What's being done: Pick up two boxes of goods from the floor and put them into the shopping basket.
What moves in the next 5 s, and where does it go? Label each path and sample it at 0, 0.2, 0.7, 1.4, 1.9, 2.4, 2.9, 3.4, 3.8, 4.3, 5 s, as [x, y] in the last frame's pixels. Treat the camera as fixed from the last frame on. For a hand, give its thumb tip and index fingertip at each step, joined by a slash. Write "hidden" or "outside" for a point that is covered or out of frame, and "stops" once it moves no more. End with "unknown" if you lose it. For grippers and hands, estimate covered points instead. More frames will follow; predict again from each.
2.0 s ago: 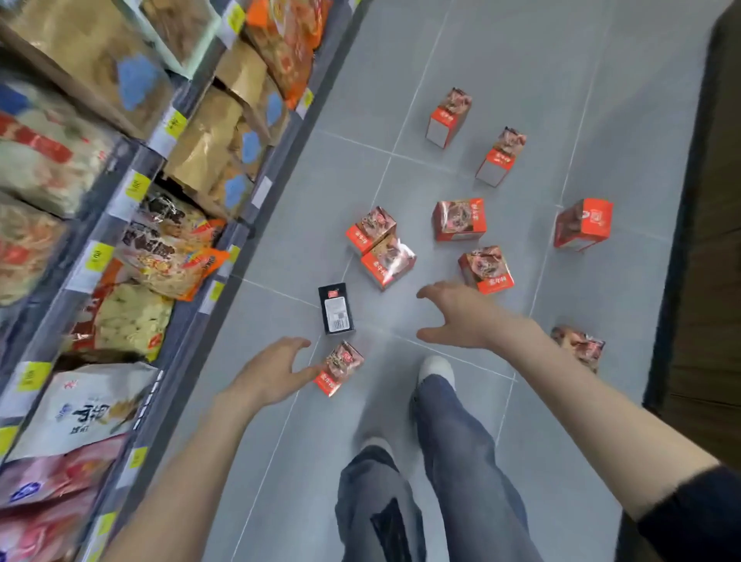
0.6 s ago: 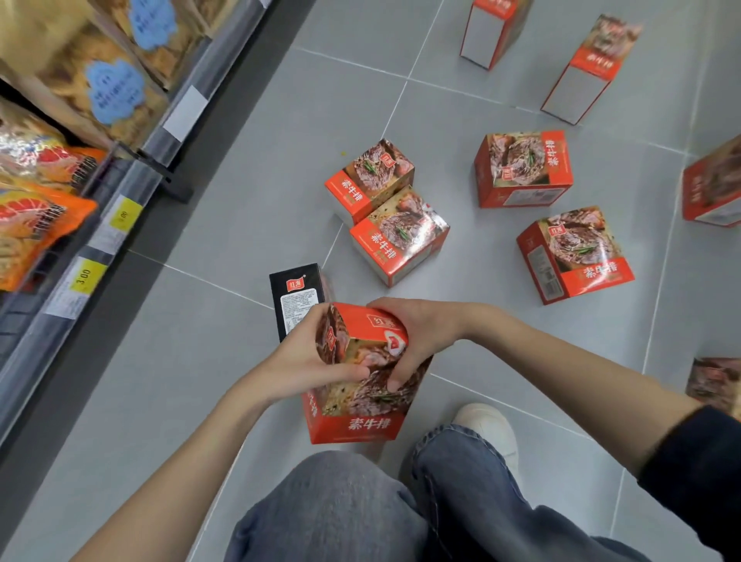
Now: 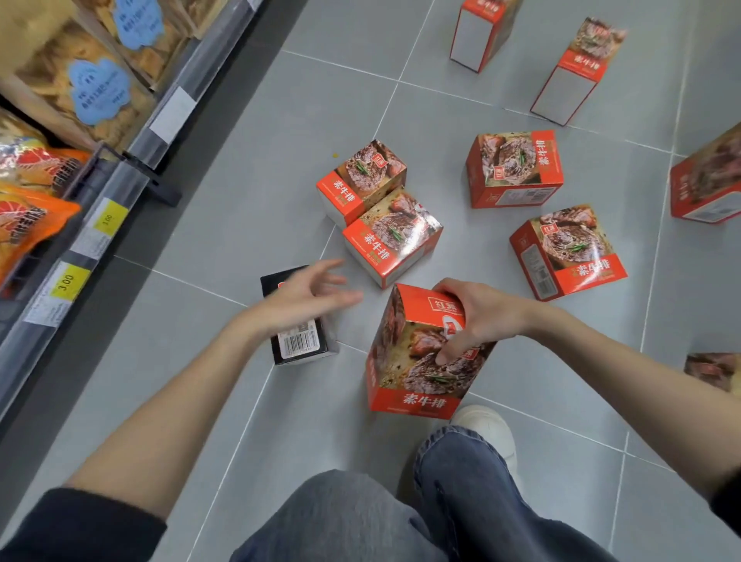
red steak snack box: [426, 352] [454, 347] [468, 348] [444, 332] [421, 248] hidden hidden hidden hidden hidden hidden
black steak snack box: [298, 322] [298, 322] [306, 316] [299, 315] [184, 279] hidden hidden hidden hidden hidden hidden
left hand: [363, 301]/[347, 263] [345, 256]/[307, 238] [334, 279]/[300, 279] [319, 298]/[284, 297] [210, 245]/[215, 245] unknown
right hand: [434, 357]/[426, 299] [459, 352]/[453, 296] [473, 354]/[467, 300] [449, 338]/[446, 287] [434, 255]/[415, 172] unknown

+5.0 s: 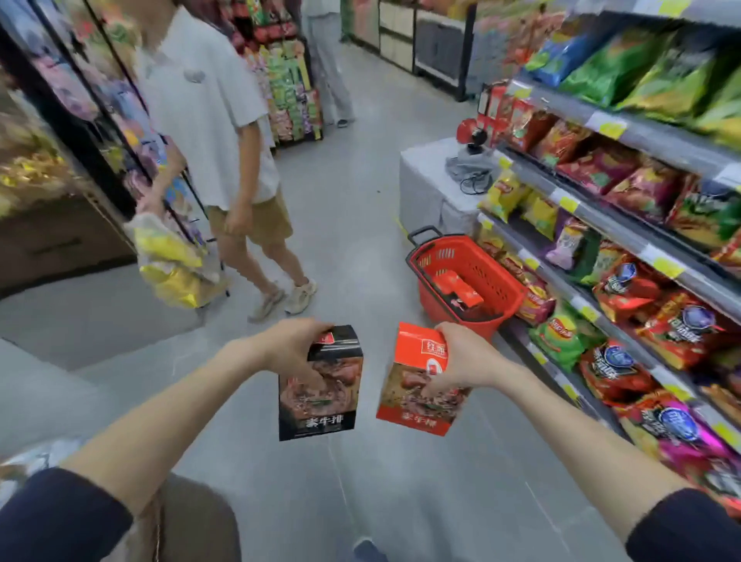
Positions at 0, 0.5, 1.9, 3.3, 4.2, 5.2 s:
red steak snack box: [421, 380] [465, 253] [472, 263] [480, 184] hidden hidden
black steak snack box: [320, 384] [405, 224] [461, 255] [467, 175] hidden hidden
left hand: [327, 382]/[340, 329] [404, 232]/[420, 209] [448, 264]/[468, 257] [497, 169]/[512, 175] [609, 314]/[655, 345] unknown
right hand: [421, 395]/[433, 347] [459, 256]/[479, 238] [464, 276]/[486, 269] [532, 207]/[557, 208] [515, 382]/[544, 435] unknown

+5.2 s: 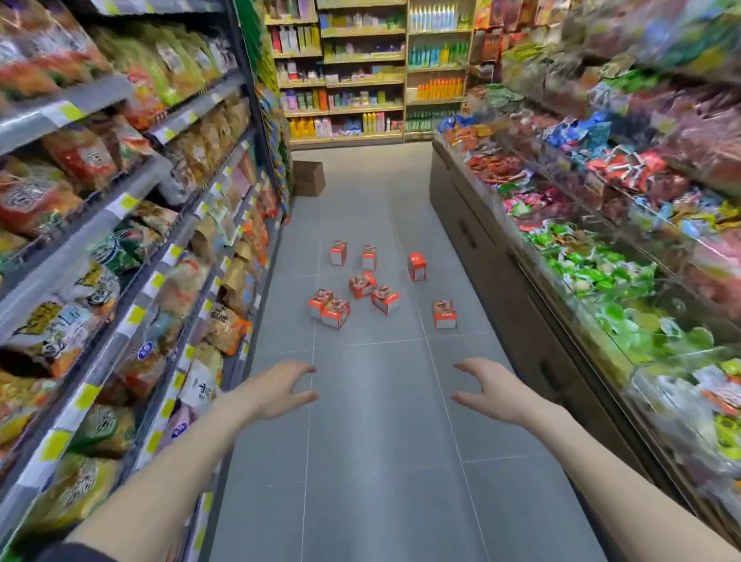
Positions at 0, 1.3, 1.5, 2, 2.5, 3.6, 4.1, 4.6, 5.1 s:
red steak snack box: [335, 313] [335, 313] [335, 313] [335, 313] [335, 313] [340, 310] [355, 302] [353, 297] [341, 248]
red steak snack box: [321, 302] [321, 302] [321, 302] [321, 302] [321, 302] [325, 297] [324, 305] [316, 304] [309, 257]
left hand: [320, 389]/[315, 363] [314, 215]/[312, 215] [314, 224]/[313, 225] [322, 282]/[319, 283] [326, 310]/[332, 298] [335, 296]/[330, 290] [335, 300]/[324, 304] [323, 296]/[315, 295] [312, 246]/[305, 251]
right hand: [451, 393]/[455, 361] [360, 205]/[360, 206] [348, 214]/[351, 218] [344, 277]/[344, 275] [340, 301]/[342, 302] [342, 302]/[343, 303] [355, 294]/[354, 292] [352, 290]/[354, 289] [339, 236]/[343, 242]

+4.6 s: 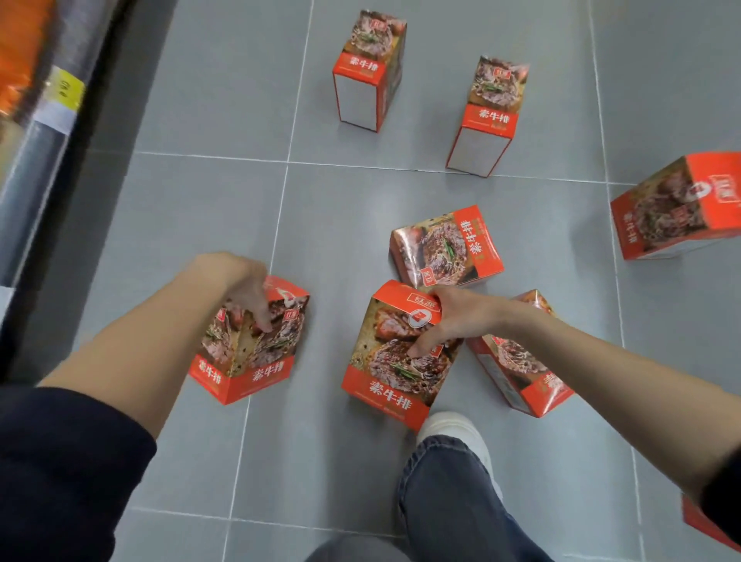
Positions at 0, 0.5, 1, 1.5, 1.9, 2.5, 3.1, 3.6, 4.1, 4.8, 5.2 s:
red steak snack box: [402, 355] [377, 195] hidden hidden hidden hidden hidden hidden hidden hidden hidden
red steak snack box: [250, 340] outside hidden hidden hidden hidden hidden hidden hidden hidden hidden

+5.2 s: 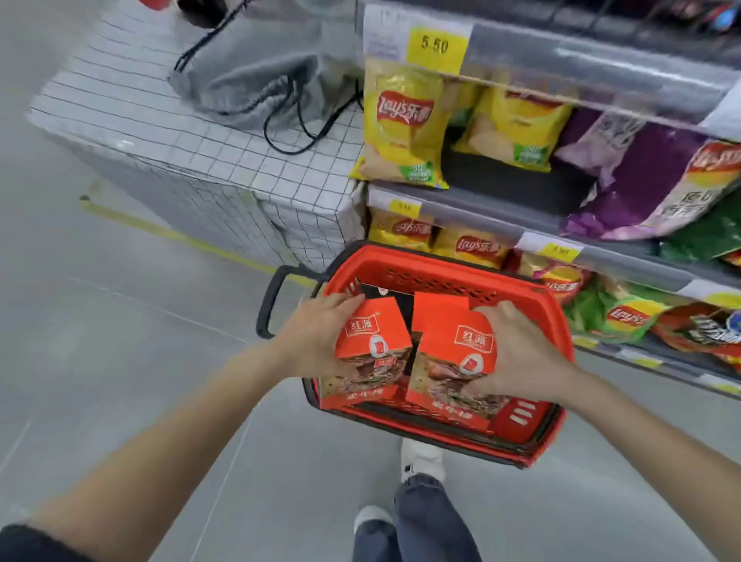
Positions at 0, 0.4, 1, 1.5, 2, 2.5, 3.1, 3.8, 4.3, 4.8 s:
red steak snack box: [459, 369] [444, 349] [433, 352] [441, 354] [441, 354] hidden hidden hidden hidden hidden
red steak snack box: [367, 352] [391, 347] [385, 342] [381, 346] [381, 346] hidden hidden hidden hidden hidden
left hand: [365, 368]/[367, 286] [377, 373]/[402, 325] [366, 367]/[390, 327] [390, 345]/[395, 312] outside unknown
right hand: [456, 395]/[468, 307] [442, 375]/[450, 320] [437, 392]/[437, 344] [462, 363]/[463, 326] outside unknown

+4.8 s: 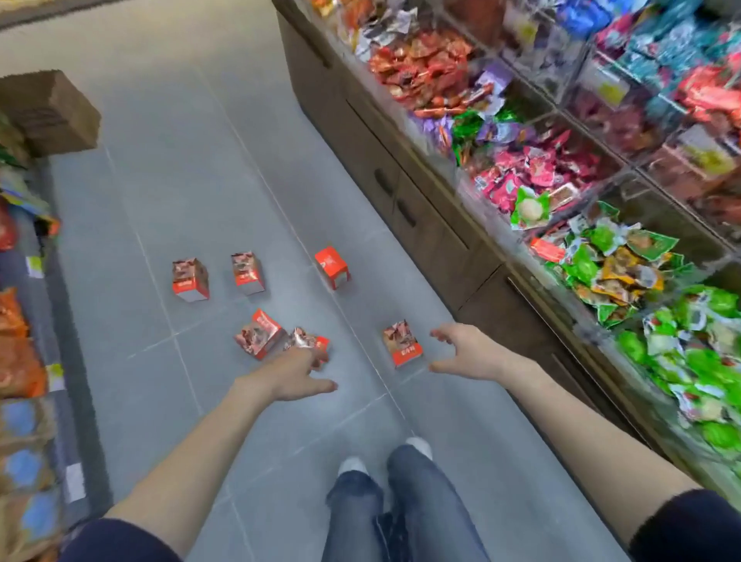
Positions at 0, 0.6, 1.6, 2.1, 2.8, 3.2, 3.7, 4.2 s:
red steak snack box: [402, 344] [402, 344] [412, 361] [404, 360] [373, 344] [372, 340] [379, 343] [381, 324]
red steak snack box: [306, 344] [306, 344] [306, 344] [306, 344] [308, 347] [325, 353] [330, 355] [319, 349]
left hand: [338, 389]/[327, 363] [376, 339]/[370, 321] [400, 360]/[396, 340] [372, 348]/[367, 329] [309, 347]/[301, 344] [328, 355]/[308, 342] [331, 358]/[314, 348] [322, 345]/[296, 323]
right hand: [428, 366]/[430, 338] [406, 333]/[409, 319] [403, 350]/[400, 344] [399, 353]/[397, 345] [368, 343]/[367, 330] [366, 342]/[367, 324] [372, 344]/[373, 326] [372, 321]/[370, 300]

